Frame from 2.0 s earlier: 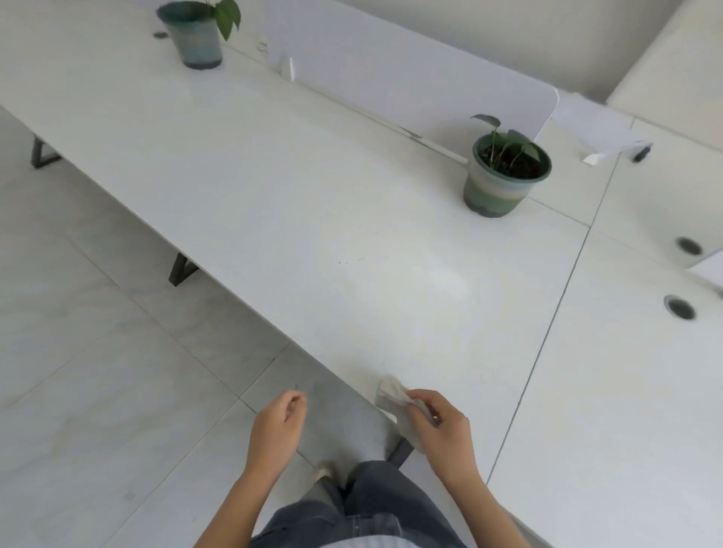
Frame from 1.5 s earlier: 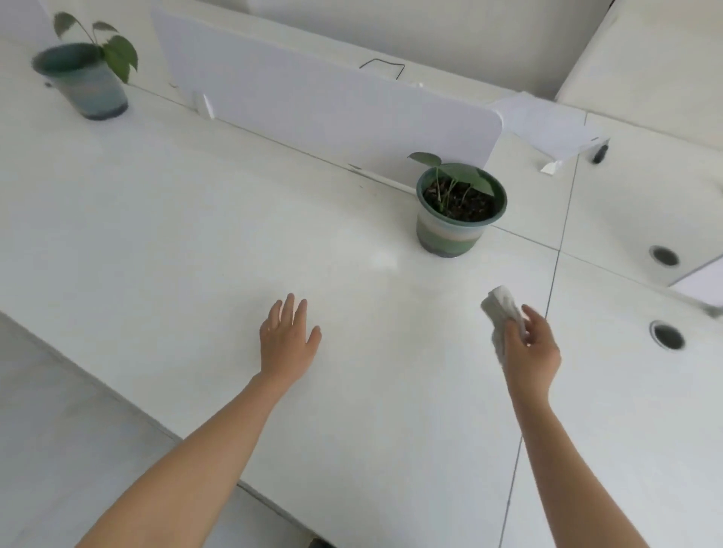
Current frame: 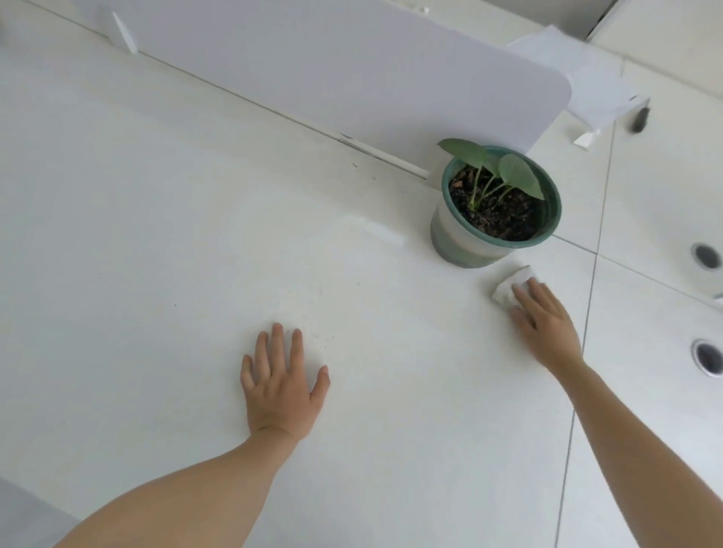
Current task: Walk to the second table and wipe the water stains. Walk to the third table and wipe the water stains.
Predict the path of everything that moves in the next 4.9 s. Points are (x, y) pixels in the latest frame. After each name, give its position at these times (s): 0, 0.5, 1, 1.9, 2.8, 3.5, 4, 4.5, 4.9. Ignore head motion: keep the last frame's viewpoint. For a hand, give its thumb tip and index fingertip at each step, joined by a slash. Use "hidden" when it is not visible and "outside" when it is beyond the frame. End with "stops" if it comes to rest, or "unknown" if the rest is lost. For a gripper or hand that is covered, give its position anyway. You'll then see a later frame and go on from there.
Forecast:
gray wiping cloth: (514, 287) (459, 308) (462, 434) outside outside outside outside outside outside
left hand: (317, 367)/(291, 343) (322, 367)/(293, 340) (324, 366)/(295, 330) (253, 441)/(270, 429) outside outside outside outside outside
right hand: (513, 304)/(514, 285) (446, 330)/(457, 307) (465, 464)/(458, 447) outside outside outside outside outside outside

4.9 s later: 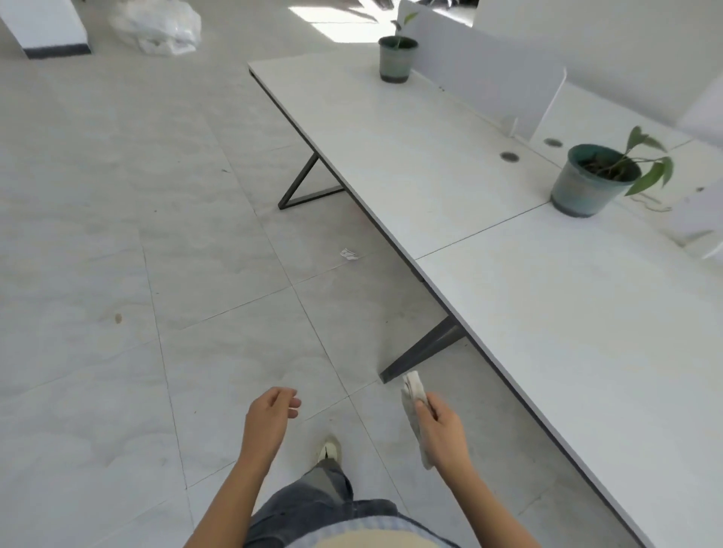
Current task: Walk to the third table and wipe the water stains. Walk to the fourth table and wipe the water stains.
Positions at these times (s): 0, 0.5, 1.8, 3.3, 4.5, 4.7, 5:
gray wiping cloth: (416, 415) (443, 345) (566, 221) (541, 233) (403, 283) (392, 272) (344, 245)
left hand: (289, 391)/(301, 397) (356, 308)/(364, 316) (467, 196)/(456, 198) (464, 196)/(458, 193) (360, 246)/(368, 247) (338, 240)/(345, 241) (292, 218)/(298, 220)
right hand: (417, 402)/(414, 419) (447, 340)/(440, 347) (541, 223)/(547, 229) (517, 246)/(520, 238) (407, 284)/(401, 283) (395, 272)/(391, 272) (346, 243)/(345, 245)

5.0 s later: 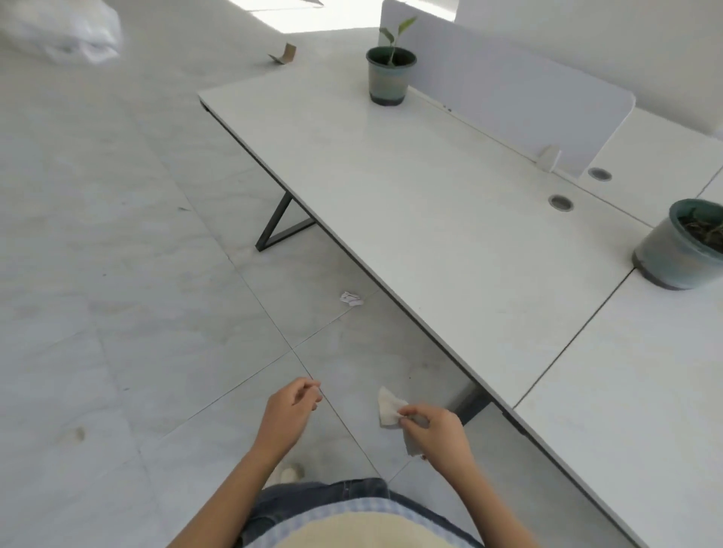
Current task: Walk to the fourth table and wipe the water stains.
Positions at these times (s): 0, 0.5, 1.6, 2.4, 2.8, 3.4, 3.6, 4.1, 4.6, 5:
gray wiping cloth: (396, 416) (275, 349) (238, 136) (341, 99) (392, 109) (349, 88) (354, 84) (404, 120) (403, 111) (378, 118)
left hand: (311, 387)/(322, 388) (195, 334)/(200, 337) (200, 119)/(205, 122) (281, 95)/(284, 89) (288, 102)/(286, 108) (287, 106)/(286, 108) (288, 105)/(286, 106) (288, 106)/(285, 110) (288, 105)/(285, 110) (288, 100)/(286, 106)
right hand: (402, 416)/(396, 411) (281, 350)/(282, 349) (242, 130)/(239, 132) (344, 91)/(349, 100) (385, 109)/(398, 109) (340, 89)/(350, 87) (343, 86)/(352, 84) (391, 122)/(403, 124) (394, 109)/(402, 112) (368, 121)/(377, 120)

